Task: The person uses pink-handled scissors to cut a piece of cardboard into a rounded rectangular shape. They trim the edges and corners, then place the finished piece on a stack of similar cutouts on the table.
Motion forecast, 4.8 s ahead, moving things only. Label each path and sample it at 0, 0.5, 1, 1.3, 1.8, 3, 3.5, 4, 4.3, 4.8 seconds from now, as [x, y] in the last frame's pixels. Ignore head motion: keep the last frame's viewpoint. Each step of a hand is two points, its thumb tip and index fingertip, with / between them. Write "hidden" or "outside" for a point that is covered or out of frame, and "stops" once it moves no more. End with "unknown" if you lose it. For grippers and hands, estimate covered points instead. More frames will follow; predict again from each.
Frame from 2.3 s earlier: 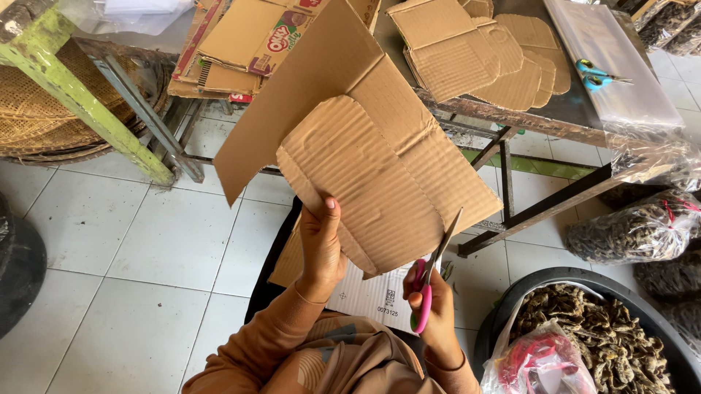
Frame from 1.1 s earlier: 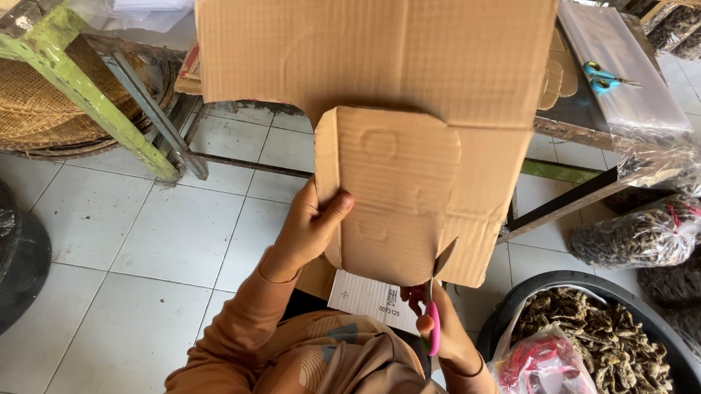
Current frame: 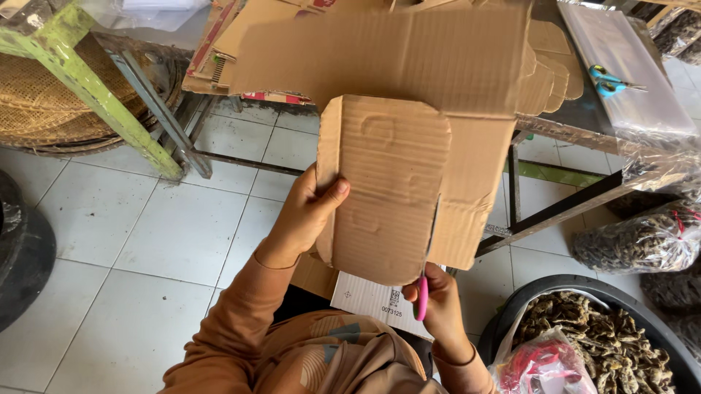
pink-handled scissors: [425, 274] [422, 295] [429, 280] [429, 282] [428, 281] [460, 289] [441, 304] [438, 302] [442, 297] [467, 303]
rounded cardboard template: [381, 188] [347, 158] [378, 228] [378, 218] [378, 218] [370, 253] [326, 261] [295, 267] [294, 262] [273, 190]
large brown cardboard sheet: [411, 77] [359, 46] [422, 130] [403, 114] [393, 105] [410, 141] [420, 151] [466, 156] [454, 155] [478, 193]
left hand: [344, 180]/[342, 182] [318, 160]/[317, 144] [352, 214]/[355, 192] [346, 215]/[345, 190] [347, 219]/[343, 185] [346, 248]/[345, 221] [320, 243]/[322, 218] [317, 235]/[323, 214] [324, 234]/[326, 208] [258, 178]/[264, 176]
right hand: [406, 287]/[407, 276] [441, 326]/[401, 320] [425, 302]/[407, 269] [428, 302]/[397, 279] [412, 301]/[404, 276] [456, 320]/[436, 290] [420, 330]/[427, 311] [420, 332]/[428, 314] [435, 323]/[429, 317] [470, 334]/[454, 330]

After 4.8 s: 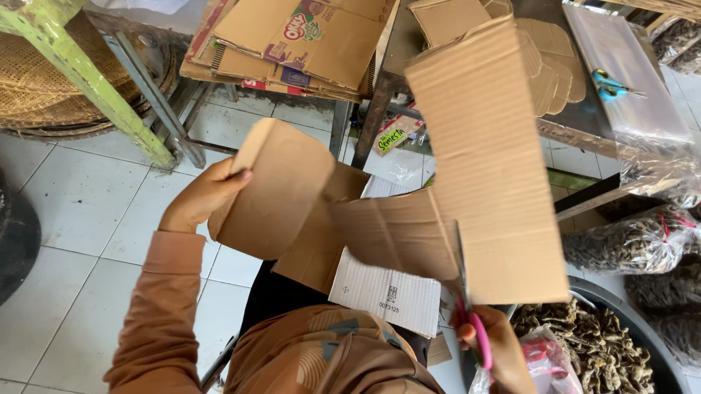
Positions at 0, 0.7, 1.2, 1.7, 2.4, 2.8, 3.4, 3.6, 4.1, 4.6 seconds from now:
pink-handled scissors: [466, 301] [461, 279] [441, 268] [433, 278] [415, 278] [427, 272] [422, 264] [406, 257] [386, 250] [442, 272]
rounded cardboard template: [274, 188] [353, 246] [334, 252] [334, 252] hidden hidden hidden hidden hidden hidden
large brown cardboard sheet: [476, 192] [490, 188] [471, 177] [446, 195] [403, 188] [402, 204] [371, 211] [346, 210] [295, 186] [375, 194]
narrow cardboard offcut strip: hidden hidden hidden hidden hidden hidden hidden [474, 174] [319, 244] [319, 244]
left hand: [255, 175]/[261, 173] [365, 270]/[371, 206] [386, 248]/[370, 221] [425, 244]/[426, 246] [400, 227]/[396, 219] [407, 248]/[404, 239] [391, 263]/[391, 255] [376, 263]/[377, 259] [338, 245]/[334, 236] [392, 253]/[387, 255]
right hand: [469, 331]/[452, 327] [478, 310]/[429, 305] [450, 300]/[409, 293] [439, 312]/[398, 295] [428, 298]/[384, 303] [438, 290]/[397, 289] [428, 275]/[397, 276] [408, 270]/[384, 280] [401, 253]/[372, 275] [430, 292]/[415, 272]

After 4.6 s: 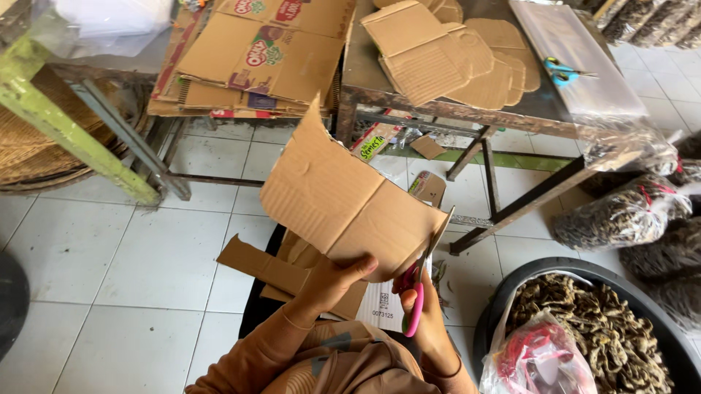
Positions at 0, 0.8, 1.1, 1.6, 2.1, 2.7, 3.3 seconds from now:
pink-handled scissors: [422, 274] [464, 278] [507, 274] [435, 278] [430, 279] [434, 283] [476, 246]
large brown cardboard sheet: [348, 206] [412, 210] [418, 230] [377, 237] [383, 254] [361, 252] [380, 252]
left hand: [371, 261]/[368, 263] [398, 273]/[406, 231] [393, 290]/[407, 252] [339, 208]/[336, 214] [351, 217]/[345, 222] [360, 210]/[347, 208] [388, 215]/[386, 207]
right hand: [411, 295]/[398, 277] [455, 298]/[438, 300] [464, 288]/[468, 277] [419, 299]/[422, 268] [410, 303]/[418, 291] [416, 306]/[422, 303] [433, 275]/[441, 260]

